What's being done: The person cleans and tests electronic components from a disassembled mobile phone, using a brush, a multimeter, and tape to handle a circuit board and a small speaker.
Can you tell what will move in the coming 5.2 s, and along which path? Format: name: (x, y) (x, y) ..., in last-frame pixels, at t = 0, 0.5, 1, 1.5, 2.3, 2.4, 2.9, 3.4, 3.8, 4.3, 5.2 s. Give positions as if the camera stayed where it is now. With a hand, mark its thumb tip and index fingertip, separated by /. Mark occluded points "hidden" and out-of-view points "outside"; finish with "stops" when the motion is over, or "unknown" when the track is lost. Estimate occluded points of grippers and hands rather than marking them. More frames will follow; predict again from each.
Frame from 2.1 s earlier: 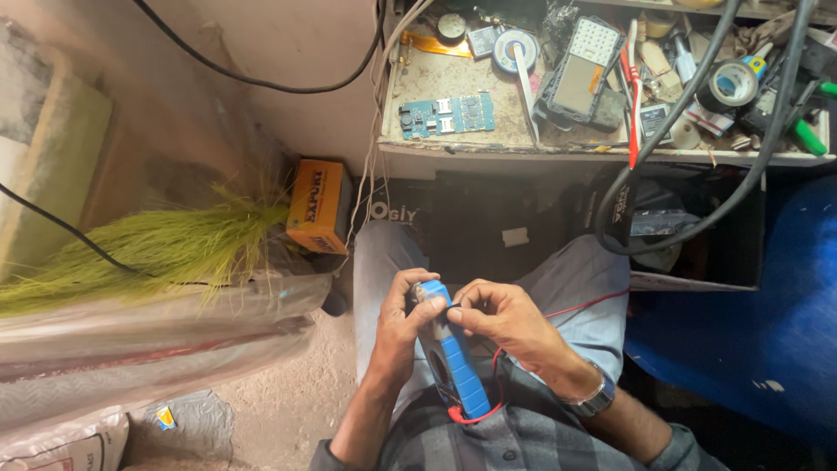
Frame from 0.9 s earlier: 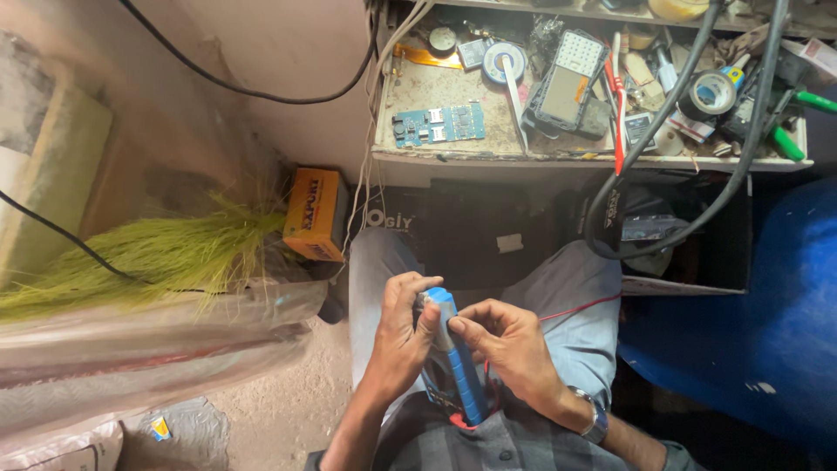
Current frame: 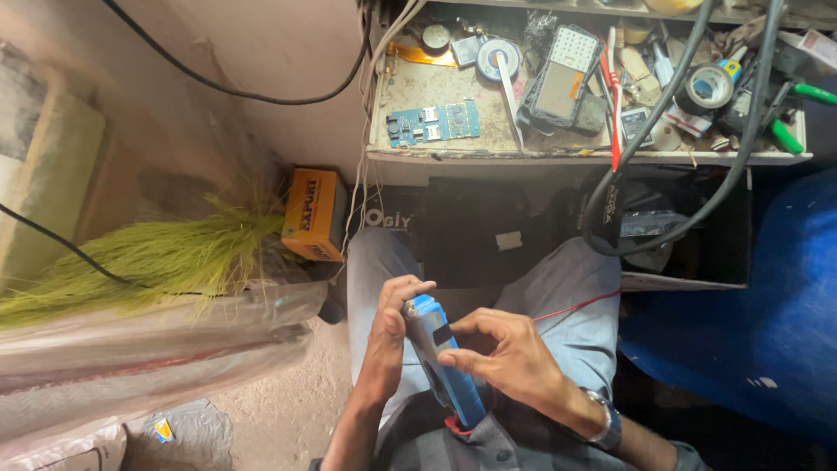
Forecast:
blue digital multimeter: (443, 360) (443, 354) (446, 334) (448, 335) (438, 316) (436, 311) (278, 292) (329, 308) (381, 309) (370, 292) (370, 292)
red test probe with lead: (575, 307) (575, 307) (575, 307) (575, 307) (575, 307) (575, 307) (513, 345) (713, 406) (647, 314) (562, 358) (474, 339)
black test probe with lead: hidden hidden hidden hidden hidden hidden (491, 341) (734, 358) (743, 368) (632, 346) (464, 312)
left hand: (390, 314)/(430, 288) (406, 303)/(399, 257) (404, 299)/(384, 262) (421, 316)/(412, 278) (412, 310)/(402, 272) (417, 314)/(406, 280) (266, 322)/(261, 294) (304, 317)/(314, 310) (368, 313)/(365, 305) (442, 346)/(406, 289) (396, 324)/(386, 290)
right hand: (443, 354)/(447, 333) (456, 337)/(449, 332) (463, 342)/(443, 320) (473, 330)/(448, 322) (468, 322)/(447, 309) (465, 325)/(446, 305) (531, 356)/(514, 337) (766, 374)/(765, 378) (794, 364)/(789, 354) (515, 374)/(518, 349) (437, 320)/(439, 319)

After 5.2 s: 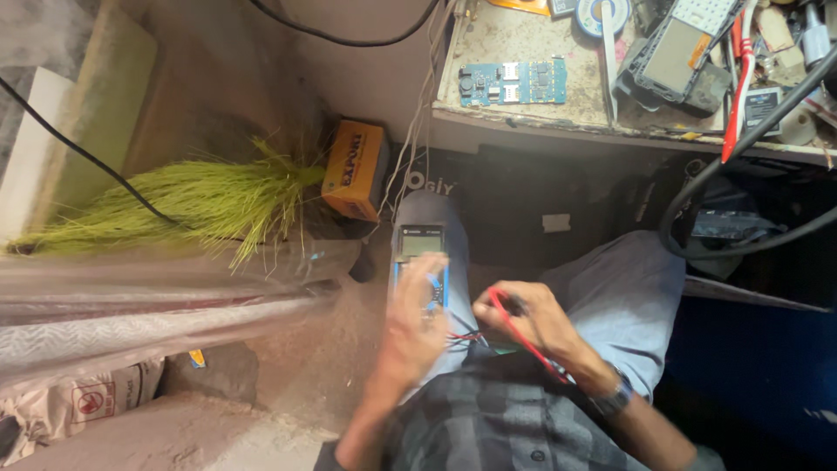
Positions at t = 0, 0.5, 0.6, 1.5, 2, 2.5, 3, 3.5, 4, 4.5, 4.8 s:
blue digital multimeter: (421, 262) (421, 270) (420, 270) (418, 277) (420, 276) (419, 278) (424, 278) (430, 284) stops
red test probe with lead: (523, 338) (416, 276) (409, 274) (400, 295) (400, 296) (399, 299) (459, 282) (518, 328) (517, 285) (497, 286) (431, 252)
black test probe with lead: (513, 306) (429, 284) (424, 283) (428, 316) (428, 319) (429, 321) (485, 323) (591, 370) (624, 329) (596, 325) (743, 238)
left hand: (439, 310)/(433, 271) (414, 306)/(404, 282) (413, 302)/(405, 280) (410, 305)/(404, 281) (409, 307)/(402, 282) (408, 310)/(402, 283) (406, 309)/(383, 282) (525, 335)/(531, 316) (488, 290)/(477, 272) (469, 292)/(461, 274) (431, 253)/(432, 232)
right hand: (482, 311)/(483, 310) (426, 295)/(438, 279) (425, 296)/(435, 277) (444, 312)/(417, 284) (441, 306)/(417, 285) (440, 313)/(416, 291) (467, 293)/(462, 280) (552, 335)/(549, 309) (584, 313)/(597, 291) (546, 313)/(562, 291) (687, 223)/(707, 215)

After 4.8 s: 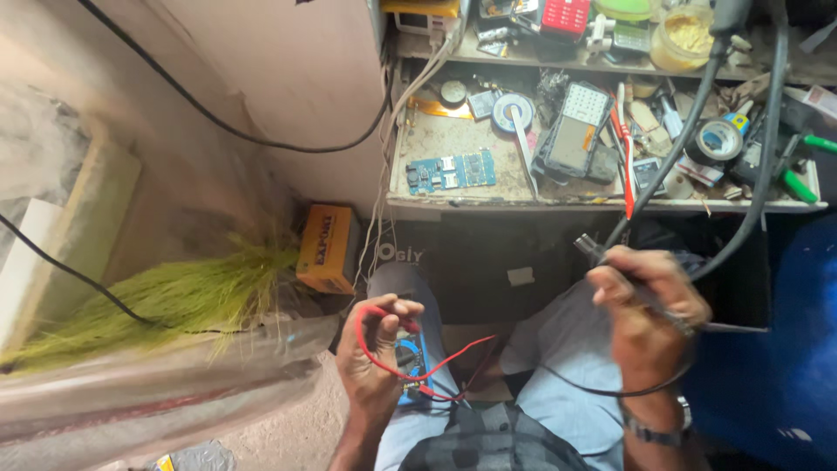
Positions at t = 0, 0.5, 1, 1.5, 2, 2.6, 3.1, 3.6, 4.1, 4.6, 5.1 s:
blue digital multimeter: (411, 360) (411, 360) (411, 360) (411, 360) (411, 360) (411, 360) (411, 360) (411, 360) (411, 360) (411, 360) (402, 334)
red test probe with lead: (390, 318) (398, 210) (390, 164) (410, 170) (412, 163) (413, 163) (410, 164) (411, 163) (434, 265) (571, 391) (571, 391)
black test probe with lead: (630, 281) (552, 193) (508, 179) (492, 180) (493, 182) (492, 180) (492, 181) (494, 182) (511, 219) (490, 363) (405, 369)
left hand: (392, 317)/(391, 298) (389, 211)/(374, 188) (393, 144)/(394, 136) (410, 144)/(410, 137) (420, 139)/(419, 133) (420, 141)/(421, 135) (422, 144)/(421, 136) (422, 142)/(422, 137) (422, 244)/(427, 233) (431, 383)/(426, 365) (394, 333)/(384, 329)
right hand: (589, 273)/(604, 265) (528, 180)/(523, 174) (475, 165)/(478, 162) (463, 163)/(465, 158) (461, 164)/(466, 160) (461, 163)/(464, 160) (462, 164)/(466, 160) (463, 164)/(468, 161) (495, 200)/(479, 206) (452, 355)/(449, 355) (412, 364)/(411, 347)

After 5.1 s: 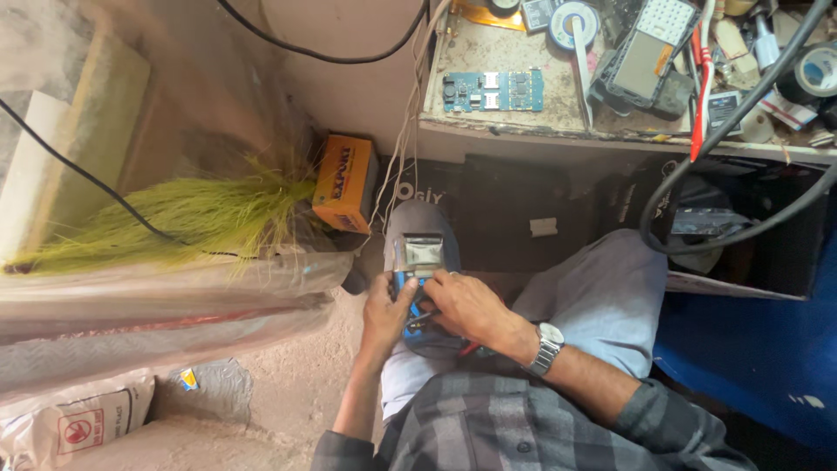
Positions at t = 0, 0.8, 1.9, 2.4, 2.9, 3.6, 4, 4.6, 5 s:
blue digital multimeter: (421, 283) (406, 275) outside (818, 291) (776, 281) (756, 280) stops
red test probe with lead: (469, 348) (469, 348) (469, 348) (469, 348) (469, 348) (469, 348) (469, 348) (729, 231) (688, 221)
black test probe with lead: (421, 318) (428, 290) (734, 357) (734, 357) (734, 357) hidden hidden hidden hidden
left hand: (412, 281)/(401, 276) (410, 287)/(393, 281) (503, 327)/(499, 296) (461, 323)/(458, 304) (465, 323)/(461, 304) (465, 329)/(463, 309) (460, 334)/(458, 315) (465, 336)/(464, 317) (458, 301)/(455, 285)
right hand: (429, 314)/(430, 296) (428, 297)/(439, 292) outside outside/(833, 326) (810, 277)/(795, 298) (806, 274)/(817, 274) (682, 375)/(686, 329) (681, 259)/(681, 254) (668, 283)/(679, 287)

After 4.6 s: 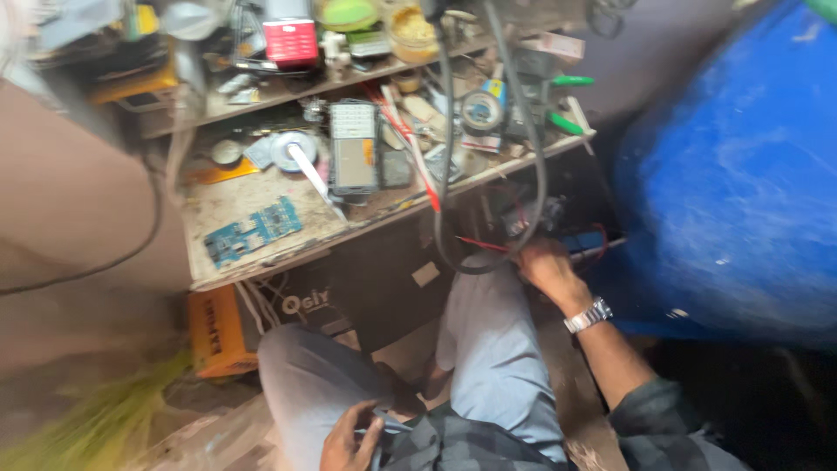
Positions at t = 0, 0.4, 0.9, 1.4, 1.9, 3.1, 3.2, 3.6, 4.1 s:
red test probe with lead: (490, 245) (467, 246) (467, 246) (467, 246) hidden hidden hidden hidden hidden
blue phone circuit board: (252, 232) (252, 232) (252, 232) (262, 222) (258, 227) (264, 356) (270, 368) (288, 382) (285, 371)
phone housing with white keypad: (354, 147) (354, 147) (354, 147) (354, 147) (354, 147) (354, 147) (354, 147) (367, 146) (258, 217)
left hand: (379, 423)/(372, 404) (334, 411)/(325, 396) (226, 260)/(201, 227) (242, 248)/(223, 206) (244, 256)/(224, 202) (251, 369)/(242, 343) (259, 380)/(249, 356) (275, 395)/(267, 372) (263, 385)/(255, 362)
right hand: (513, 254)/(512, 248) (506, 284)/(518, 281) (481, 339)/(474, 320) (470, 312)/(464, 291) (438, 221)/(438, 206) (312, 216)/(329, 159) (303, 212)/(325, 153) (353, 183)/(340, 141) (284, 251)/(234, 228)

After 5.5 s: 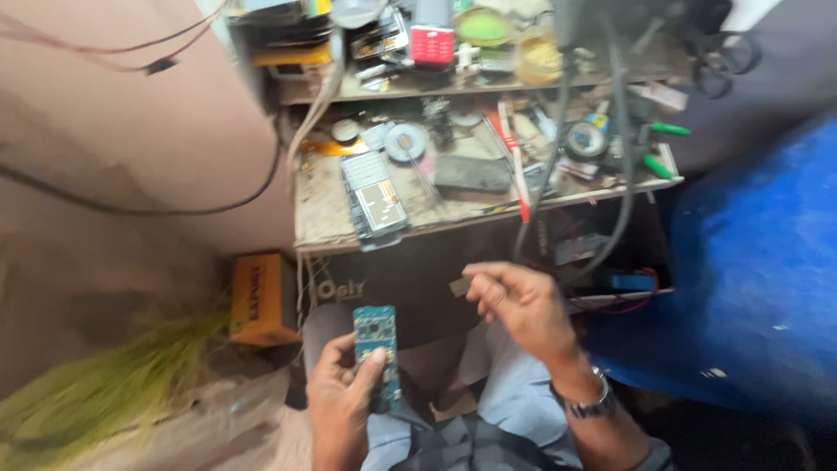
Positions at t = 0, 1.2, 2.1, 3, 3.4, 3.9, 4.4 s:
blue phone circuit board: (375, 353) (379, 360) (405, 348) (403, 353) stops
small off-white cloth: hidden (620, 68) (407, 339) (412, 340) (411, 340) (493, 328) (418, 353)
left hand: (381, 353)/(372, 336) (383, 362)/(375, 341) (413, 365)/(411, 329) stops
right hand: (484, 279)/(472, 269) (644, 77)/(648, 79) (414, 342)/(408, 333) (417, 346)/(419, 337) (418, 340)/(419, 331) (486, 298)/(481, 288) (434, 355)/(421, 341)

